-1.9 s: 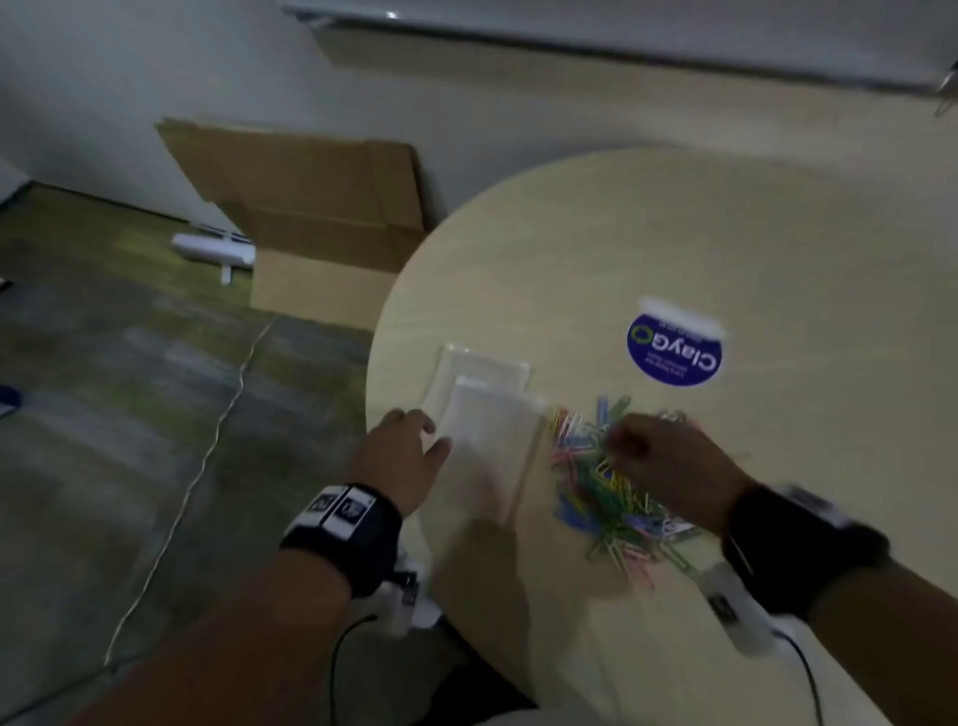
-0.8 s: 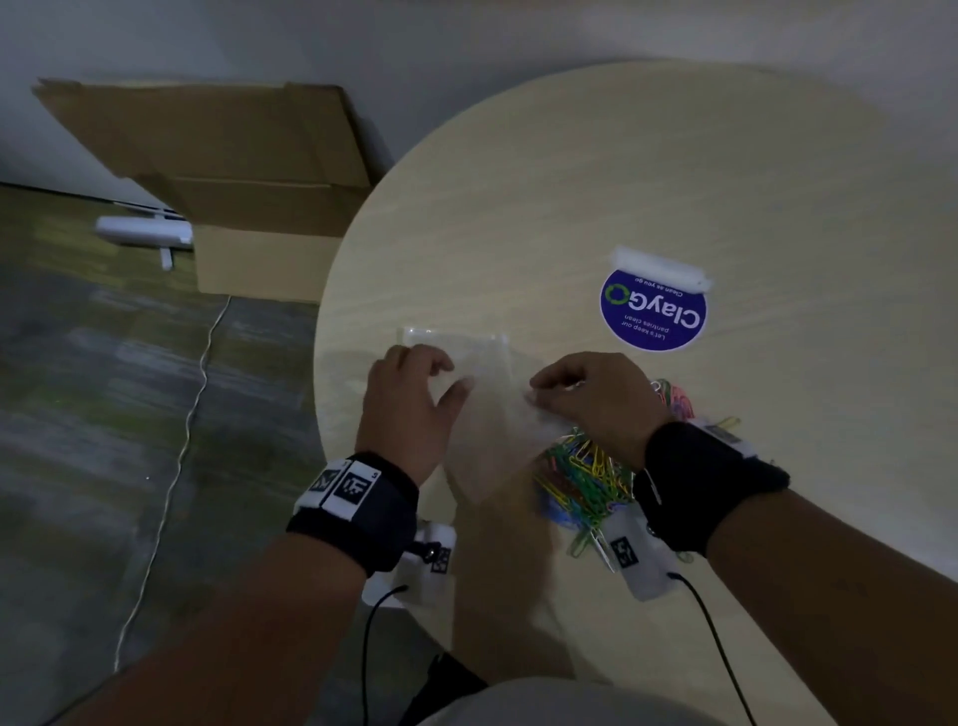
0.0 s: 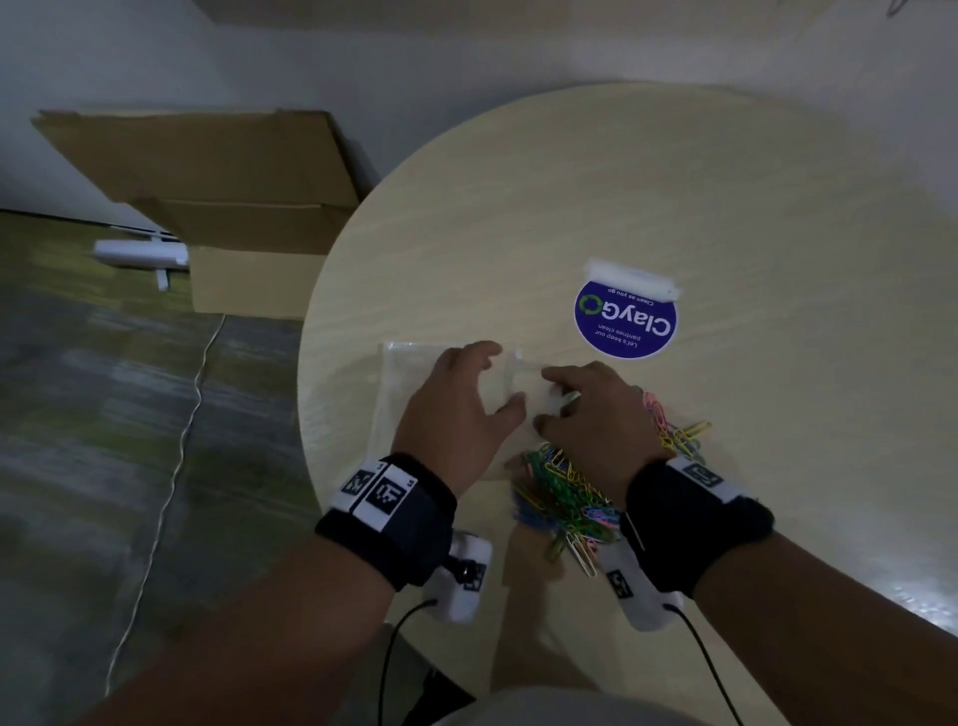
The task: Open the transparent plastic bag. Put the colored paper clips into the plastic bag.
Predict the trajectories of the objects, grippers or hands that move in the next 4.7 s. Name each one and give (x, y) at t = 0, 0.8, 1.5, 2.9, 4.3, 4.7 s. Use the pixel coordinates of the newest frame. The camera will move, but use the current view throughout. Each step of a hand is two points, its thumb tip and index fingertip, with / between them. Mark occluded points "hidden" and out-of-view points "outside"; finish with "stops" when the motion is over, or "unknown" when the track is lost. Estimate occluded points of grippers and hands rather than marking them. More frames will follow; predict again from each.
transparent plastic bag: (521, 407) (510, 428) (528, 441) (559, 451) (542, 441) (528, 442)
colored paper clips: (576, 486) (576, 486) (628, 473) (607, 513) (619, 497) (617, 468)
left hand: (524, 394)/(504, 345) (504, 466)/(490, 393) (514, 484)/(506, 407) (543, 480)/(537, 417) (530, 475)/(522, 419) (527, 485)/(519, 419)
right hand: (538, 417)/(544, 368) (665, 467)/(723, 447) (668, 488)/(671, 466) (572, 439)/(571, 397) (592, 427)/(585, 413) (681, 554)/(709, 509)

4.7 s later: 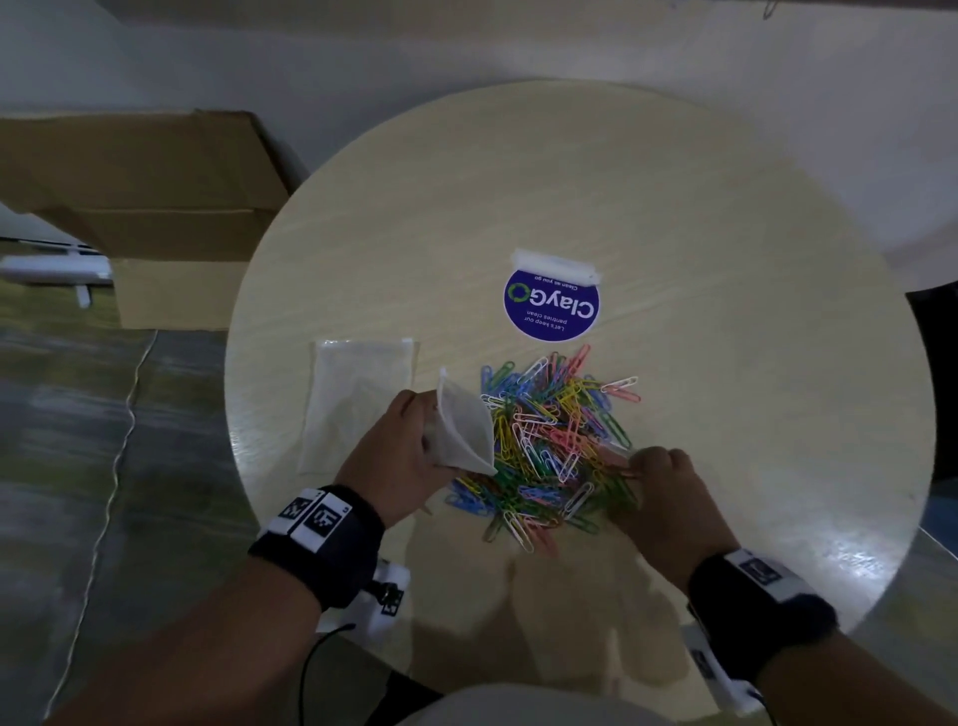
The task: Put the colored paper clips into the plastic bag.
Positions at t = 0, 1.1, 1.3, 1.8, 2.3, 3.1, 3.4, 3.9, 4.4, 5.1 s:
transparent plastic bag: (460, 428) (481, 426) (483, 421) (495, 421) (493, 423) (470, 438) (477, 444) (480, 449) (473, 455) (498, 433)
colored paper clips: (548, 446) (539, 444) (550, 443) (546, 463) (538, 463) (520, 466) (520, 466) (520, 466) (540, 440) (519, 461)
left hand: (460, 469)/(449, 406) (474, 469)/(456, 398) (470, 463)/(453, 397) (482, 461)/(463, 397) (481, 467)/(459, 410) (461, 399)/(436, 413) (464, 415)/(459, 443) (470, 403)/(461, 445) (464, 416)/(455, 453) (480, 416)/(451, 432)
right hand: (609, 521)/(633, 477) (579, 440)/(585, 433) (594, 424)/(592, 420) (546, 395)/(558, 407) (527, 392)/(523, 380) (514, 419)/(509, 422) (519, 418)/(516, 421) (502, 429)/(495, 421) (604, 496)/(608, 455) (534, 422)/(542, 429)

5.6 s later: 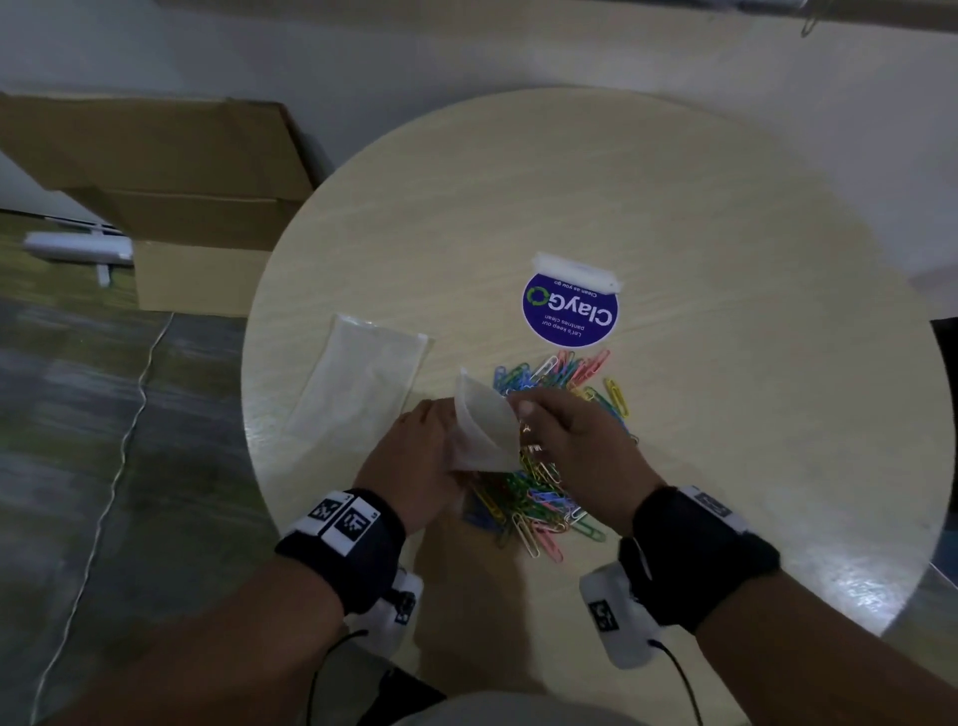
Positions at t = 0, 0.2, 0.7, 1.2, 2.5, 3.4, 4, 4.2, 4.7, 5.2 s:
transparent plastic bag: (482, 428) (477, 430) (488, 437) (497, 428) (503, 435) (481, 430) (483, 427) (473, 433) (484, 433) (483, 433)
colored paper clips: (545, 464) (545, 464) (562, 448) (554, 448) (535, 477) (534, 477) (534, 477) (548, 454) stops
left hand: (461, 481)/(460, 421) (462, 467)/(458, 412) (466, 475)/(464, 410) (472, 469)/(465, 400) (482, 476)/(467, 399) (452, 419)/(407, 442) (461, 471)/(448, 405) (452, 486)/(430, 409) (457, 486)/(437, 414) (458, 486)/(437, 415)
right hand: (521, 407)/(507, 413) (618, 500)/(649, 483) (611, 411)/(644, 389) (590, 450)/(599, 434) (530, 428)/(532, 435) (519, 419)/(531, 430) (549, 411)/(566, 426) (576, 541)/(597, 518) (572, 447)/(622, 430) (581, 472)/(591, 436)

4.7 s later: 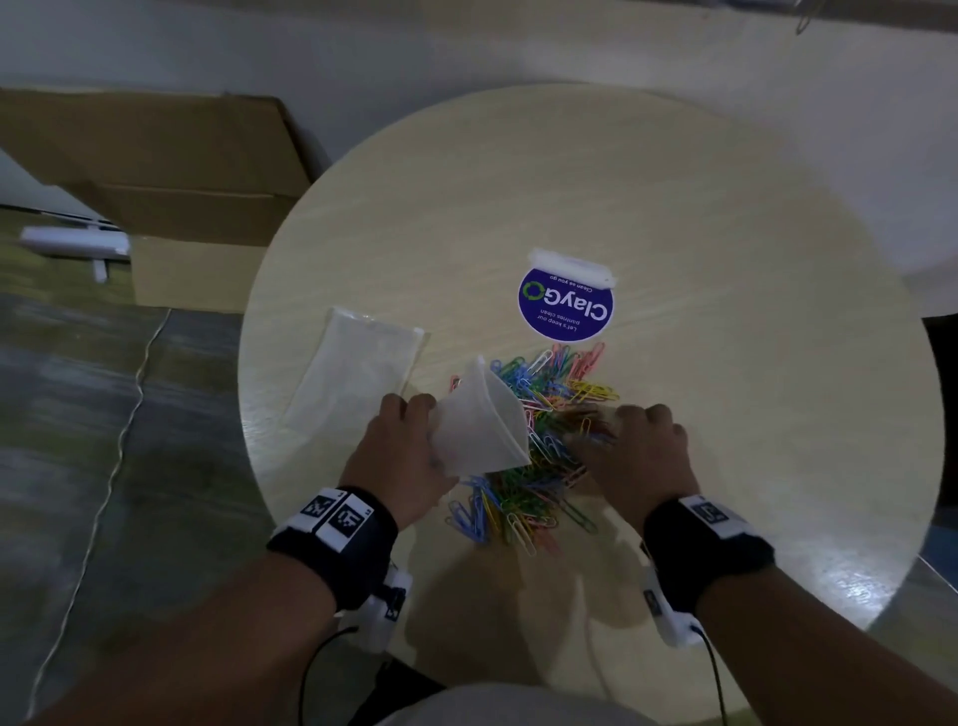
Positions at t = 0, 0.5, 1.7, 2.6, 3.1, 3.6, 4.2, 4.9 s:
transparent plastic bag: (479, 427) (478, 427) (487, 425) (477, 433) (478, 432) (481, 438) (475, 440) (467, 450)
colored paper clips: (543, 446) (543, 445) (536, 467) (543, 445) (542, 447) (545, 452) (519, 480) (540, 443)
left hand: (452, 479)/(433, 408) (453, 479)/(432, 409) (463, 472)/(443, 409) (456, 479)/(432, 413) (456, 480)/(434, 415) (453, 484)/(436, 421) (458, 485)/(437, 424) (431, 489)/(420, 435)
right hand: (566, 440)/(616, 424) (575, 465)/(585, 430) (547, 383)/(526, 361) (568, 484)/(577, 431) (580, 504)/(589, 480) (586, 424)/(596, 409) (506, 441)/(508, 411) (602, 401)/(578, 378)

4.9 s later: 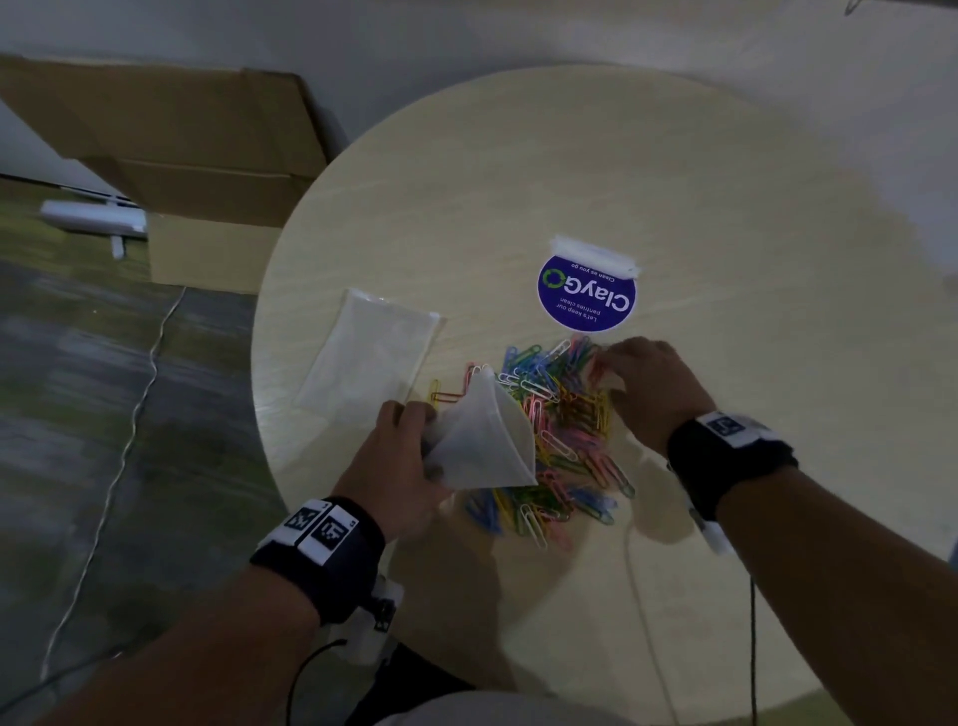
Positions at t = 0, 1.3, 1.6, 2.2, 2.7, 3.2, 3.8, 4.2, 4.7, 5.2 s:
colored paper clips: (557, 434) (566, 442) (553, 465) (554, 442) (554, 438) (563, 440) (546, 465) (563, 448) (554, 441) (548, 441)
left hand: (442, 476)/(433, 421) (453, 471)/(443, 418) (463, 471)/(447, 416) (457, 476)/(442, 419) (458, 476)/(444, 417) (456, 476)/(444, 421) (460, 470)/(444, 418) (455, 475)/(442, 421) (439, 478)/(435, 423) (442, 479)/(433, 422)
right hand: (622, 394)/(597, 369) (601, 412)/(589, 406) (526, 401)/(523, 383) (562, 433)/(575, 424) (576, 452)/(578, 437) (599, 421)/(607, 428) (528, 431)/(532, 427) (618, 438)/(629, 423) (609, 456)/(616, 436) (584, 474)/(577, 450)

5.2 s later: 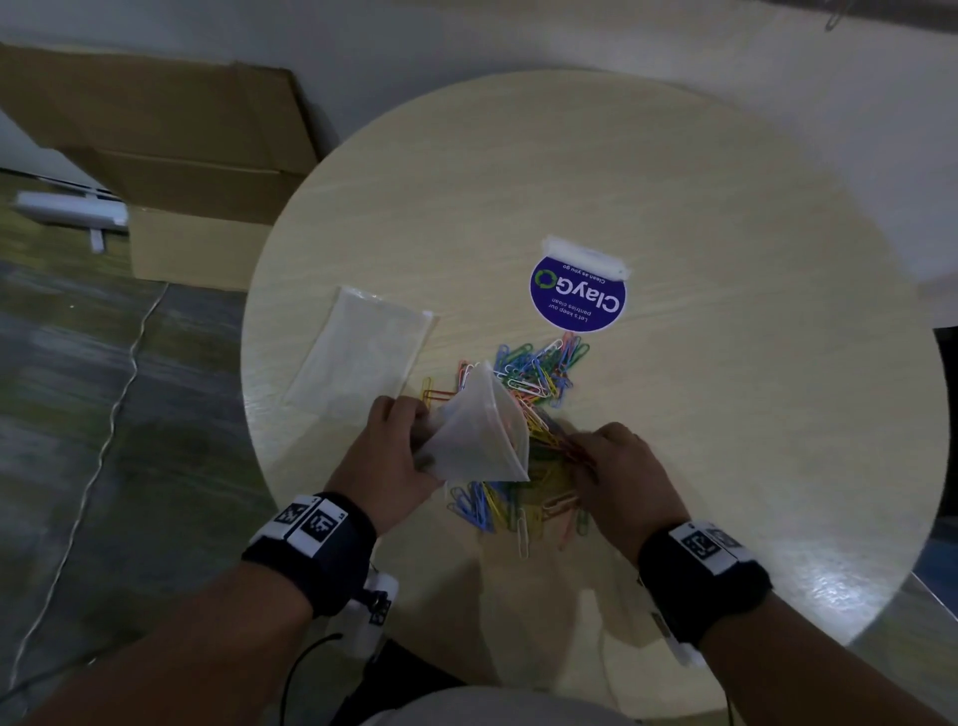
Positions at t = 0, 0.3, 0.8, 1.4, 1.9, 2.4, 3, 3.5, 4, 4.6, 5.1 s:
right hand: (575, 472)/(568, 447) (572, 473)/(567, 454) (598, 418)/(601, 423) (523, 408)/(511, 404) (603, 537)/(619, 507) (586, 381)/(556, 345) (549, 455)/(587, 400) (581, 467)/(585, 466) (541, 408)/(542, 416) (567, 493)/(618, 464) (557, 455)/(559, 430)

